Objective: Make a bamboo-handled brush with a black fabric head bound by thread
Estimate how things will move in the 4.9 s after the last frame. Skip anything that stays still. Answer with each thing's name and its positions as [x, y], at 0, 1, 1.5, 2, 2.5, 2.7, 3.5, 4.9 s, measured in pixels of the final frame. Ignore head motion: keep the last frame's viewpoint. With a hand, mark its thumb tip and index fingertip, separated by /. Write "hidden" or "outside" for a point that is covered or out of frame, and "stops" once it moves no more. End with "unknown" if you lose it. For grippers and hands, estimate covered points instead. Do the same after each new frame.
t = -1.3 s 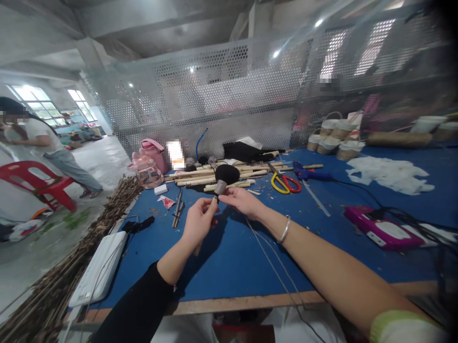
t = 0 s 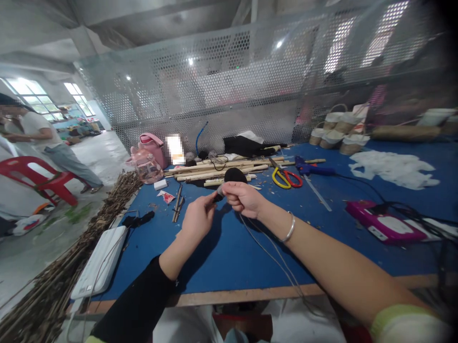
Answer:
bamboo-handled brush with black fabric head: [223, 190] [219, 185] [217, 186] [218, 186] [217, 191] [213, 199] [235, 239] [233, 242]
gray binding thread: [254, 238] [254, 237] [256, 234] [256, 233] [255, 238] [257, 243] [256, 227] [241, 246]
left hand: [215, 205]/[217, 193] [215, 197]/[218, 200] [212, 201]/[210, 192] [218, 196]/[218, 202] [219, 203]/[214, 195] [218, 209]/[213, 204] [234, 253]/[235, 252] [228, 252]/[238, 264]
right hand: [221, 186]/[228, 193] [220, 193]/[220, 196] [217, 193]/[221, 197] [218, 191]/[220, 192] [213, 195]/[217, 200] [218, 203]/[225, 212] [238, 241]/[253, 260] [239, 244]/[243, 249]

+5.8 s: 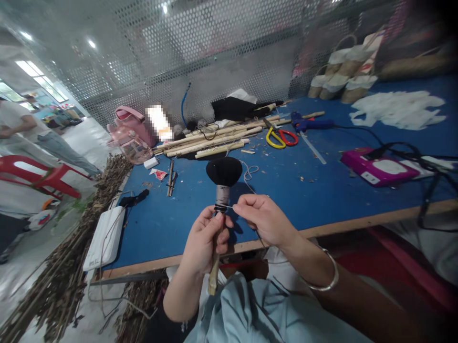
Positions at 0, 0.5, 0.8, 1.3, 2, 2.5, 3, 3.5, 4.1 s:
bamboo-handled brush with black fabric head: [222, 203] [223, 208] [226, 205] [225, 201] [237, 201] [224, 203] [230, 208] [231, 199] [227, 203]
gray binding thread: [230, 207] [231, 208] [231, 201] [229, 206] [238, 198] [234, 208] [235, 206] [233, 197] [231, 203]
left hand: [224, 214]/[222, 214] [218, 220]/[228, 221] [221, 217]/[232, 218] [229, 219]/[218, 202] [234, 222]/[227, 204] [225, 217]/[225, 217] [224, 222]/[236, 234] [233, 218]/[223, 204] [229, 215]/[225, 213]
right hand: [234, 205]/[247, 219] [229, 208]/[233, 209] [230, 205]/[229, 210] [231, 206]/[242, 219] [227, 203]/[232, 208] [236, 206]/[245, 220] [234, 212]/[236, 209] [226, 208]/[228, 206] [230, 208]/[233, 208]

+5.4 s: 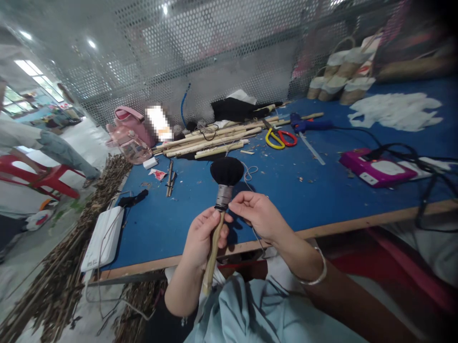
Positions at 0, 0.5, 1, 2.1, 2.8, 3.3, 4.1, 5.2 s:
bamboo-handled brush with black fabric head: [222, 202] [227, 202] [222, 204] [221, 204] [230, 213] [226, 201] [225, 210] [223, 206]
left hand: [221, 210]/[228, 217] [230, 219]/[219, 203] [226, 217]/[216, 205] [226, 215]/[219, 211] [223, 222]/[230, 228] [227, 220]/[220, 207] [229, 222]/[223, 215] [222, 218]/[222, 218]
right hand: [228, 204]/[235, 209] [223, 207]/[224, 211] [232, 211]/[238, 217] [233, 214]/[236, 222] [233, 218]/[228, 212] [227, 211]/[227, 208] [237, 209]/[242, 213] [233, 210]/[238, 216]

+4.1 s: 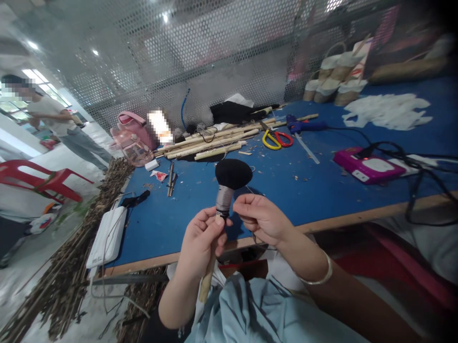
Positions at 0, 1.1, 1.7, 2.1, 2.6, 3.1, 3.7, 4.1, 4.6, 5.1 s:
gray binding thread: [231, 204] [228, 204] [225, 211] [225, 213] [228, 216] [233, 208] [228, 209] [229, 213] [233, 203] [226, 211]
left hand: [226, 217]/[221, 212] [220, 213]/[220, 214] [220, 213]/[218, 212] [218, 214]/[214, 208] [219, 217]/[216, 214] [222, 220]/[233, 230] [223, 214]/[222, 213] [221, 218]/[222, 216] [226, 218]/[230, 216] [220, 212]/[217, 209]
right hand: [233, 205]/[239, 209] [230, 205]/[235, 212] [228, 216]/[230, 225] [229, 219]/[233, 228] [231, 216]/[235, 225] [231, 216]/[228, 211] [228, 211]/[234, 221] [230, 214]/[237, 221] [227, 213]/[230, 215] [227, 212]/[230, 219]

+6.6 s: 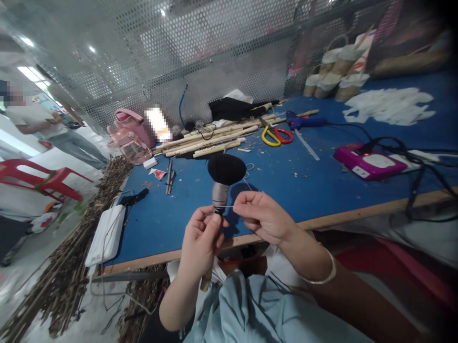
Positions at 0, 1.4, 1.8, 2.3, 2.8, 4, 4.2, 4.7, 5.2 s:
gray binding thread: [229, 206] [225, 196] [225, 207] [225, 206] [229, 196] [230, 213] [230, 212] [227, 202] [219, 203]
left hand: [221, 214]/[217, 211] [226, 218]/[217, 202] [219, 213]/[222, 214] [215, 217]/[218, 211] [224, 218]/[215, 204] [225, 218]/[219, 206] [228, 220]/[220, 214] [226, 222]/[224, 218] [218, 213]/[218, 212]
right hand: [234, 206]/[241, 210] [220, 207]/[219, 206] [226, 210]/[228, 215] [224, 208]/[230, 209] [224, 203]/[224, 204] [233, 212]/[253, 226] [230, 212]/[244, 227] [221, 214]/[226, 214] [218, 210]/[225, 213]

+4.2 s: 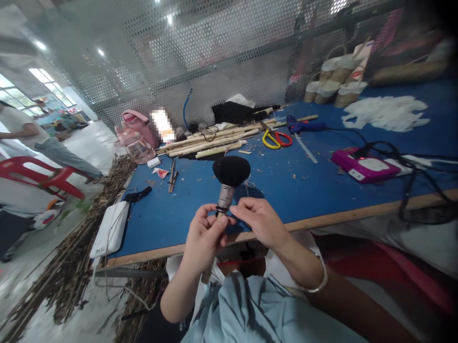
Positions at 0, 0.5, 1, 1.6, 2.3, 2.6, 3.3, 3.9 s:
bamboo-handled brush with black fabric head: [224, 202] [226, 201] [215, 194] [215, 200] [224, 199] [227, 193] [219, 200] [227, 197]
gray binding thread: [229, 208] [227, 198] [219, 200] [220, 203] [226, 196] [227, 191] [222, 201] [228, 194]
left hand: [227, 215]/[220, 210] [225, 218]/[224, 215] [218, 208]/[218, 209] [217, 213]/[218, 213] [221, 212]/[228, 216] [225, 217]/[220, 202] [220, 218]/[218, 211] [230, 222]/[222, 207]
right hand: [229, 207]/[243, 222] [221, 210]/[226, 210] [218, 205]/[224, 210] [221, 206]/[227, 207] [221, 208]/[225, 203] [220, 205]/[225, 201] [221, 208]/[231, 209] [219, 207]/[226, 206]

